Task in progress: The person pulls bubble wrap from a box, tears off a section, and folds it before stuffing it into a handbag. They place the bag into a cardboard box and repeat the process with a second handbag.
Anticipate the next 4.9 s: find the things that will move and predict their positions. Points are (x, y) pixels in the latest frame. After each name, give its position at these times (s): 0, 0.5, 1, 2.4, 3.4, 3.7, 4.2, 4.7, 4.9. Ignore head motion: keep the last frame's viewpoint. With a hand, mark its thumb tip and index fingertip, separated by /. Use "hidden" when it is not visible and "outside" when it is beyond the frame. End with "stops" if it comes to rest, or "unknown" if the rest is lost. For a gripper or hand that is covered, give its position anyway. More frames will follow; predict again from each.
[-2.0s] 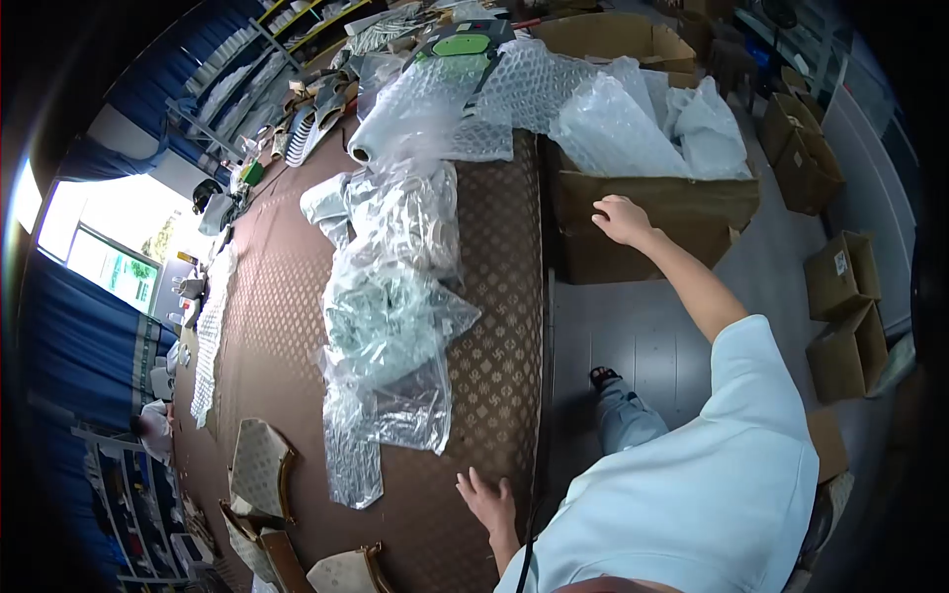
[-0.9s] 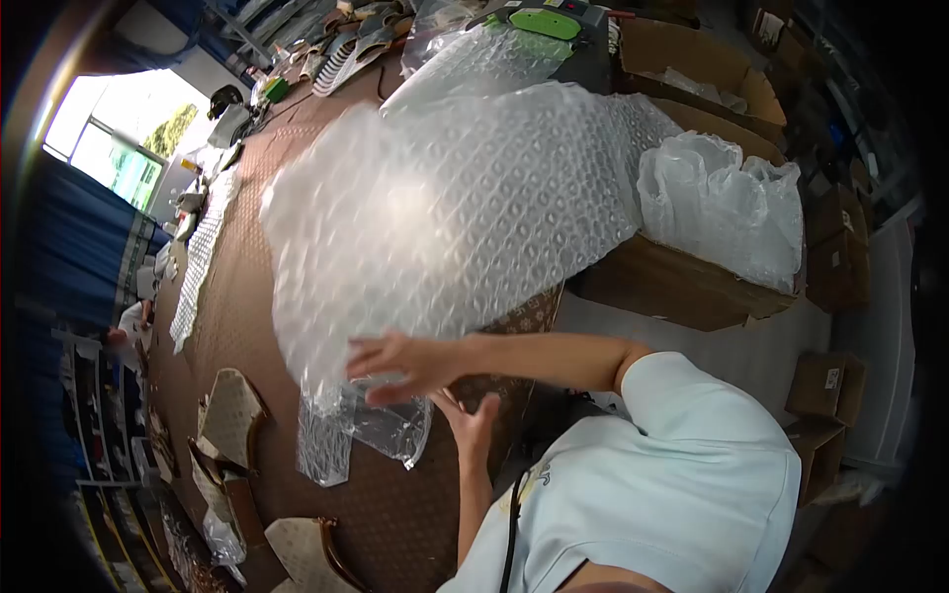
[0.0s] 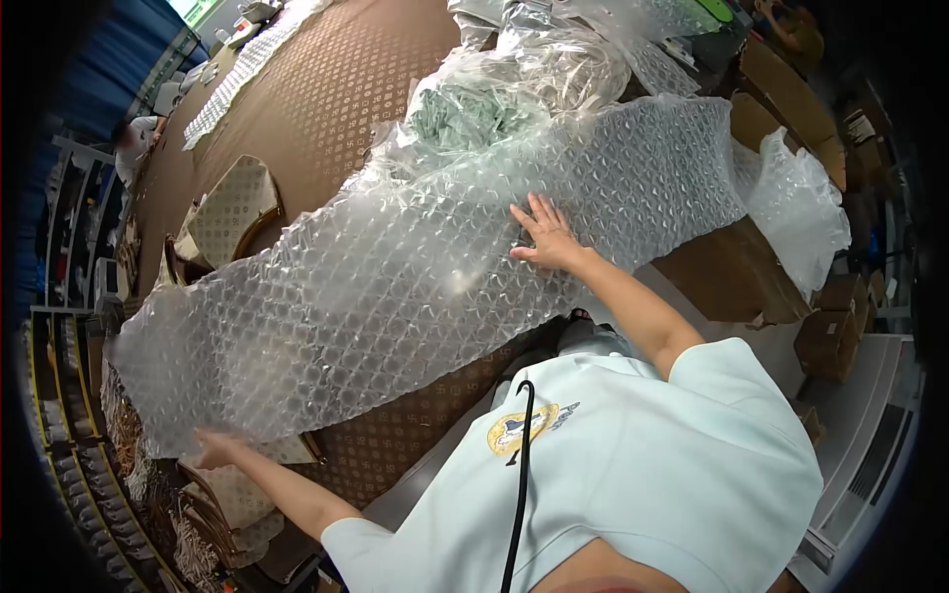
clear bubble wrap sheet: (415, 274) (505, 246) (564, 180) (489, 212) (368, 285) (347, 314) (192, 465) (295, 333) (311, 298)
left hand: (193, 431)/(197, 457) (482, 301)/(450, 262) (534, 214)/(496, 174) (411, 124)/(412, 122) (325, 375)/(299, 385) (307, 393)/(299, 396) (242, 432)/(221, 398) (345, 321)/(308, 308) (371, 341)/(313, 336)
right hand: (513, 256)/(512, 207) (580, 210)/(579, 179) (569, 145)/(562, 127) (637, 135)/(628, 76) (458, 295)/(427, 270) (467, 301)/(433, 278) (373, 382)/(360, 368) (388, 266)/(378, 242) (386, 196)/(385, 175)

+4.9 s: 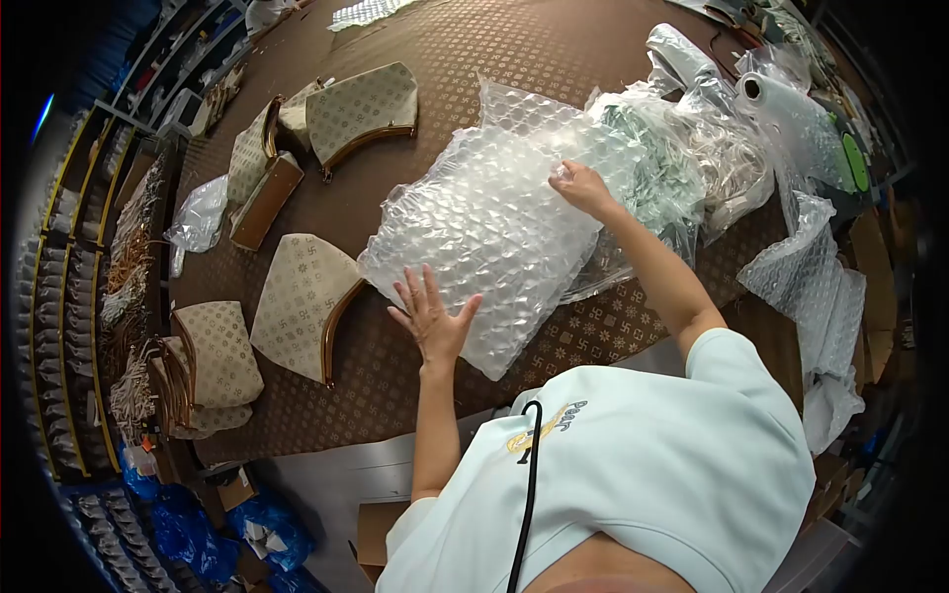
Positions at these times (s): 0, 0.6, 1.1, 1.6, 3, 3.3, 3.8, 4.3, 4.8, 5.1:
clear bubble wrap sheet: (489, 237) (499, 225) (501, 303) (529, 284) (481, 310) (482, 292) (509, 257) (498, 329) (488, 344) (481, 342)
left hand: (482, 300)/(424, 266) (507, 292)/(463, 260) (550, 252)/(528, 208) (582, 196)/(559, 169) (456, 334)/(437, 323) (479, 311)/(459, 294) (503, 310)/(472, 266) (448, 339)/(449, 304) (488, 352)/(469, 307) (500, 363)/(467, 322)
right hand: (553, 180)/(557, 162) (564, 160)/(572, 127) (603, 286)/(604, 260) (598, 262)/(623, 237) (505, 294)/(522, 254) (485, 310)/(500, 270) (535, 314)/(528, 275) (563, 335)/(535, 309) (523, 331)/(499, 310) (533, 337)/(493, 303)

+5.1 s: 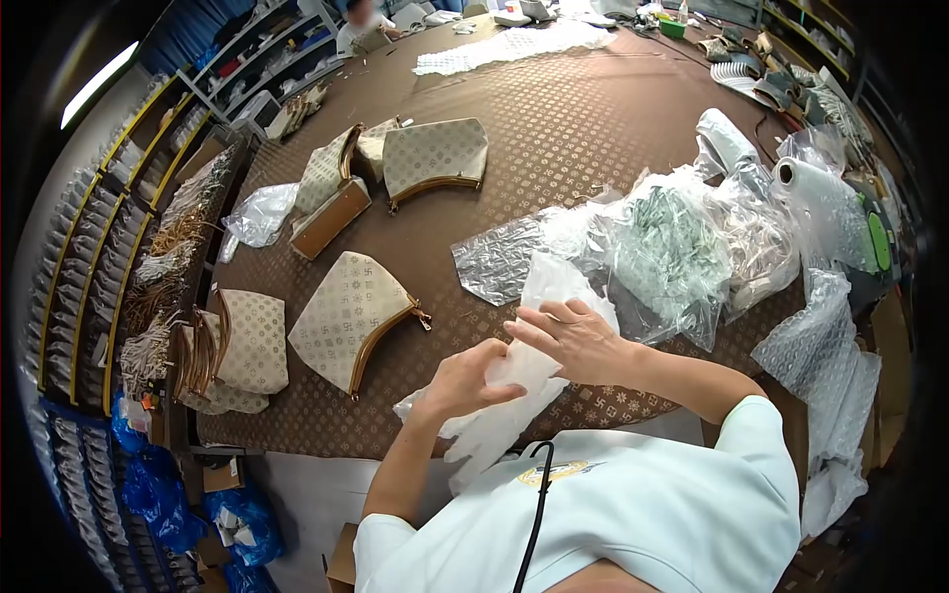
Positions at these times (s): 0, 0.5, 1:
clear bubble wrap sheet: (512, 371) (507, 364) (537, 335)
left hand: (525, 390)/(503, 352) (523, 376)/(514, 332) (513, 353)/(513, 317)
right hand: (557, 375)/(528, 337) (545, 370)/(519, 330) (588, 347)/(609, 239)

